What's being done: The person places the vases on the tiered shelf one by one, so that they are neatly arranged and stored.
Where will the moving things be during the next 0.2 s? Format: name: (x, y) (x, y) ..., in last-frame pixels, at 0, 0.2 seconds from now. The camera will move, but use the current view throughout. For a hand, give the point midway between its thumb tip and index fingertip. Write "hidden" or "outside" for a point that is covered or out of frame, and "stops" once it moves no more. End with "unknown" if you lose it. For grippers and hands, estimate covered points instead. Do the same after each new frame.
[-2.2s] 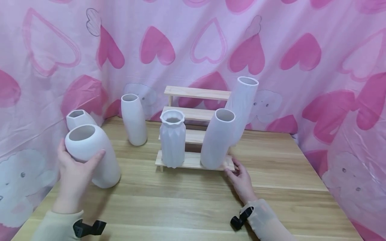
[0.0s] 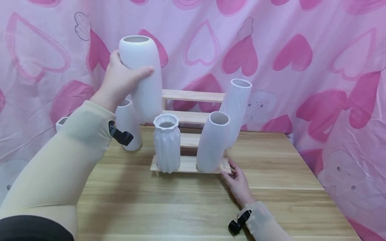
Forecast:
large wide white vase: (144, 78) (151, 75)
left hand: (136, 55) (145, 53)

